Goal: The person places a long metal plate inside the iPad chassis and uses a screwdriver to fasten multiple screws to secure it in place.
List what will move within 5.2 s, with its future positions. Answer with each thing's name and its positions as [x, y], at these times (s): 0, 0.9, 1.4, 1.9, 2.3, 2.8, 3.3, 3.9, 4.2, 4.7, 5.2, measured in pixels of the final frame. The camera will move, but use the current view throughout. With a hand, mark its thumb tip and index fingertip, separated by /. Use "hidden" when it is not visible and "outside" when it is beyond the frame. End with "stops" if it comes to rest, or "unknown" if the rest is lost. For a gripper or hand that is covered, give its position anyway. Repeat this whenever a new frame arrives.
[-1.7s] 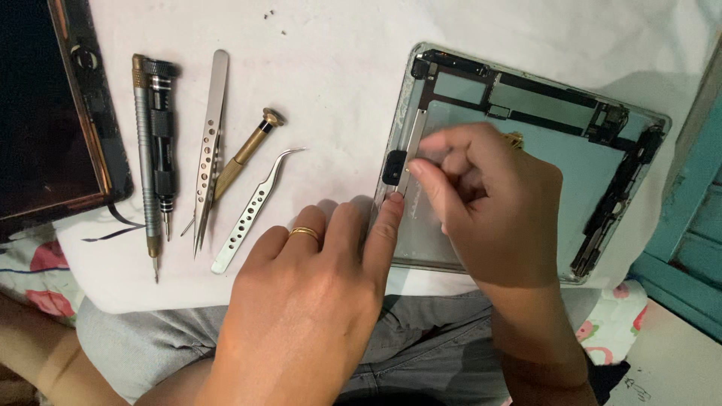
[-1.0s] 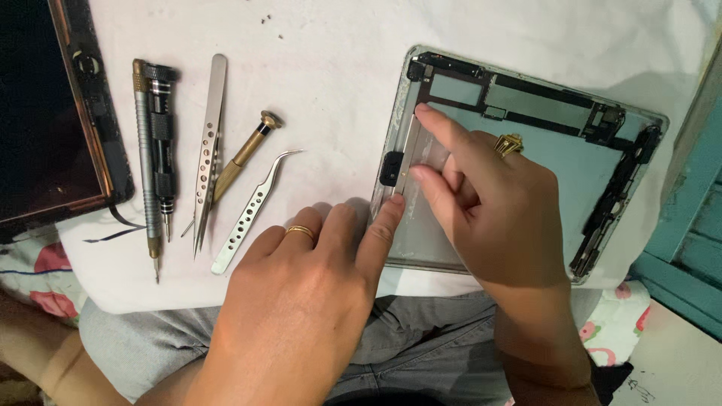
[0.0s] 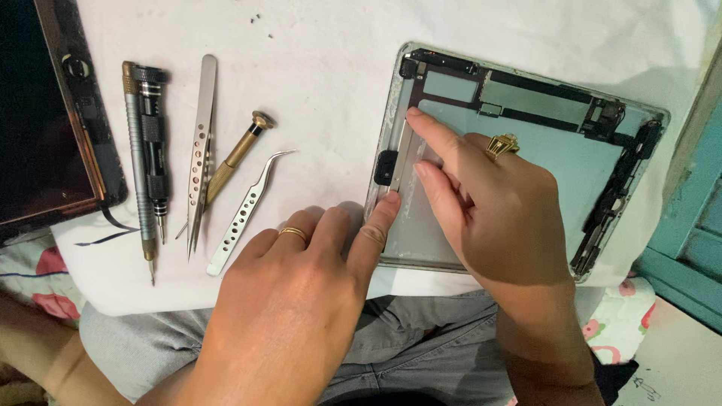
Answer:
left hand: [342, 262]/[387, 195] [343, 262]/[390, 193] [342, 266]/[390, 196] [341, 263]/[384, 200] [340, 263]/[385, 201] [346, 262]/[379, 201] [336, 261]/[383, 199] [316, 259]/[351, 188] [239, 217]/[250, 167] [179, 183]/[164, 185] [234, 168]/[199, 187]
right hand: [425, 159]/[416, 118] [429, 203]/[409, 143] [424, 207]/[410, 149] [399, 230]/[406, 145] [393, 223]/[406, 140] [388, 219]/[405, 135] [394, 218]/[405, 135] [385, 219]/[405, 138] [379, 218]/[403, 141] [388, 210]/[407, 131] [383, 206]/[405, 131]

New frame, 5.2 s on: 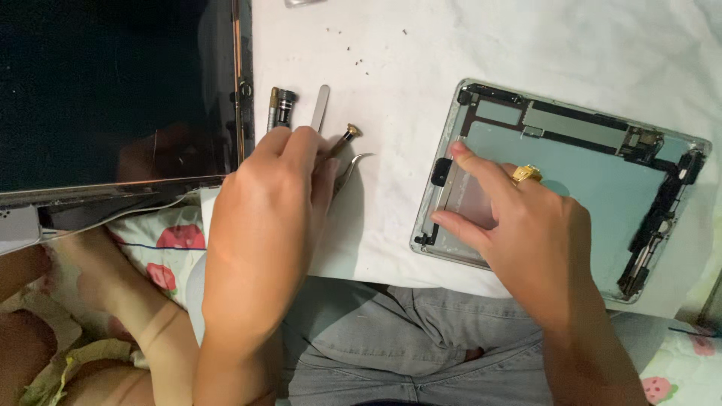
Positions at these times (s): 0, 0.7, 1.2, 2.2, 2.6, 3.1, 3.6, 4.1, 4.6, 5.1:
brass screwdriver: [333, 151] [270, 69] [296, 66] [315, 93] [407, 144] [416, 146] [419, 149] [428, 156] hidden hidden
tiny dark screw: hidden [350, 32] [350, 32] [405, 131] [467, 180] [466, 179] [464, 179] hidden hidden hidden
left hand: [333, 166]/[309, 176] [278, 67]/[264, 67] [312, 64]/[302, 51] [339, 96]/[317, 84] [427, 145]/[397, 136] [439, 149]/[407, 141] [442, 156]/[413, 144] [451, 173]/[421, 157] [474, 188]/[496, 172] [502, 201]/[512, 202]
right hand: [436, 213]/[460, 151] [434, 215]/[459, 155] [434, 216]/[460, 155] [430, 216]/[458, 157] [426, 218]/[457, 155] [427, 218]/[457, 153] [430, 218]/[456, 152] [427, 220]/[458, 155] [439, 209]/[452, 148] [453, 202]/[454, 152]

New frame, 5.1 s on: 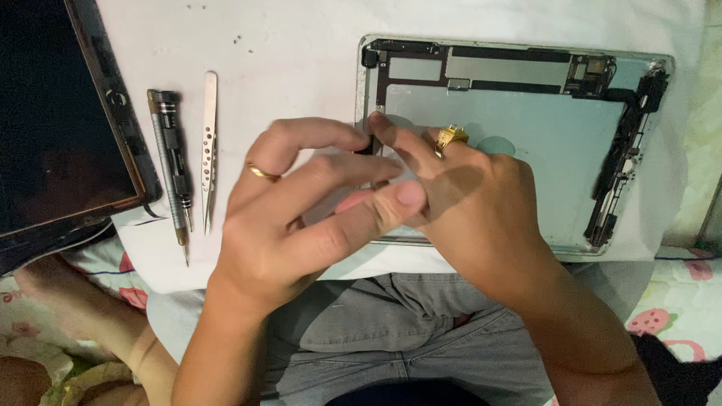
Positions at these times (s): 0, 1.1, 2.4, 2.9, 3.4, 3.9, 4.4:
brass screwdriver: hidden hidden [368, 183] [367, 188] [366, 186] [370, 185] [389, 195]
left hand: [402, 184]/[403, 187] [393, 172]/[391, 178] [391, 170]/[402, 184] [384, 177]/[393, 189] [389, 176]/[399, 181] [375, 165]/[410, 178] [379, 171]/[431, 190]

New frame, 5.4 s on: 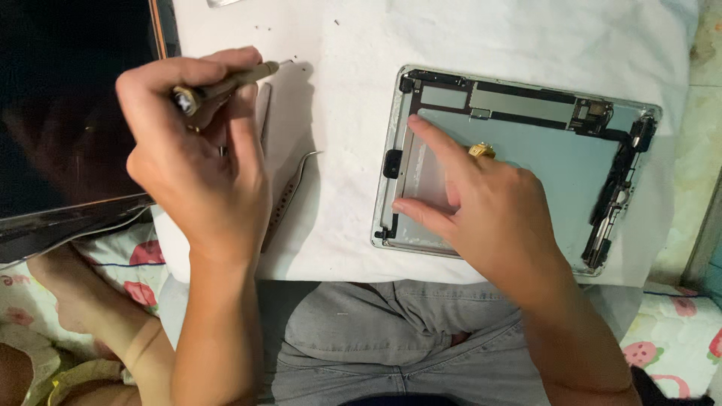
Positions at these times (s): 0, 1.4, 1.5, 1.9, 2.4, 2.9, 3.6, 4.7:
brass screwdriver: [229, 83] [360, 149] [362, 149] [375, 150] [396, 139] [394, 139] [369, 103] [370, 96]
tiny dark screw: [292, 60] [424, 160] [425, 159] [426, 131] [435, 127] stops
left hand: [238, 81]/[206, 77] [366, 157]/[345, 134] [368, 159]/[347, 134] [376, 163]/[347, 147] [394, 154]/[381, 148] [396, 151]/[379, 147] [384, 98]/[318, 86] [384, 84]/[317, 75]
right hand: [401, 202]/[415, 128] [426, 153]/[432, 165] [427, 152]/[433, 166] [410, 171]/[428, 143] [402, 182]/[407, 141] [401, 186]/[404, 138] [404, 190]/[408, 148] [399, 191]/[407, 146]

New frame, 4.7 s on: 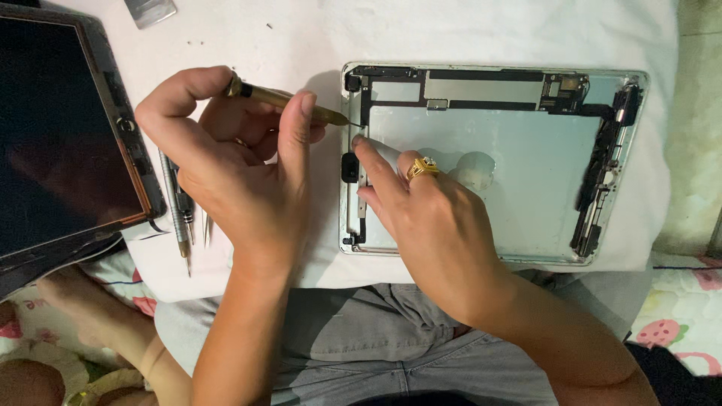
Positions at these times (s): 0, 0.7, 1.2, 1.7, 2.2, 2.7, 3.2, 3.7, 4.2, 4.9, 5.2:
brass screwdriver: [289, 104] [286, 97] [285, 97] [283, 97] [284, 97] [329, 119] [263, 130] [288, 130] stops
left hand: [303, 89]/[221, 90] [283, 89]/[220, 78] [287, 86]/[220, 76] [283, 85]/[217, 77] [288, 85]/[220, 77] [342, 134]/[331, 132] [255, 102]/[182, 102] [285, 109]/[216, 101] [289, 109]/[223, 99] [295, 116]/[221, 107] [286, 112]/[212, 108]
right hand: [363, 191]/[363, 144] [365, 190]/[364, 143] [366, 189]/[362, 142] [366, 191]/[363, 143] [365, 191]/[363, 143] [365, 188]/[359, 138] [357, 177]/[361, 147] [358, 174]/[361, 145] [363, 170]/[360, 145] [364, 169]/[360, 145] [358, 174]/[361, 145]

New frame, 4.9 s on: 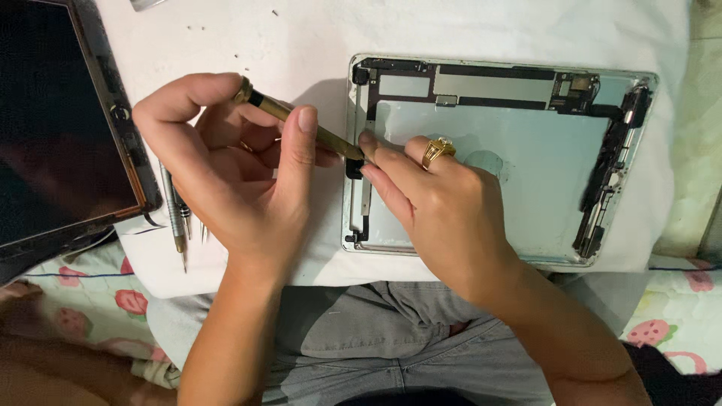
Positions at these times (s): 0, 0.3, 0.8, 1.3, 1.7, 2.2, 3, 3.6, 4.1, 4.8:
brass screwdriver: [301, 124] [299, 125] [306, 117] [309, 113] [310, 111] [309, 111] [312, 114] [322, 120] stops
left hand: [306, 108]/[229, 96] [297, 103]/[220, 97] [311, 120]/[235, 114] [313, 113]/[242, 106] [314, 111]/[241, 104] [314, 110]/[242, 104] [315, 111]/[248, 110] [329, 128]/[264, 125] [326, 127]/[267, 120] [329, 128]/[269, 123]

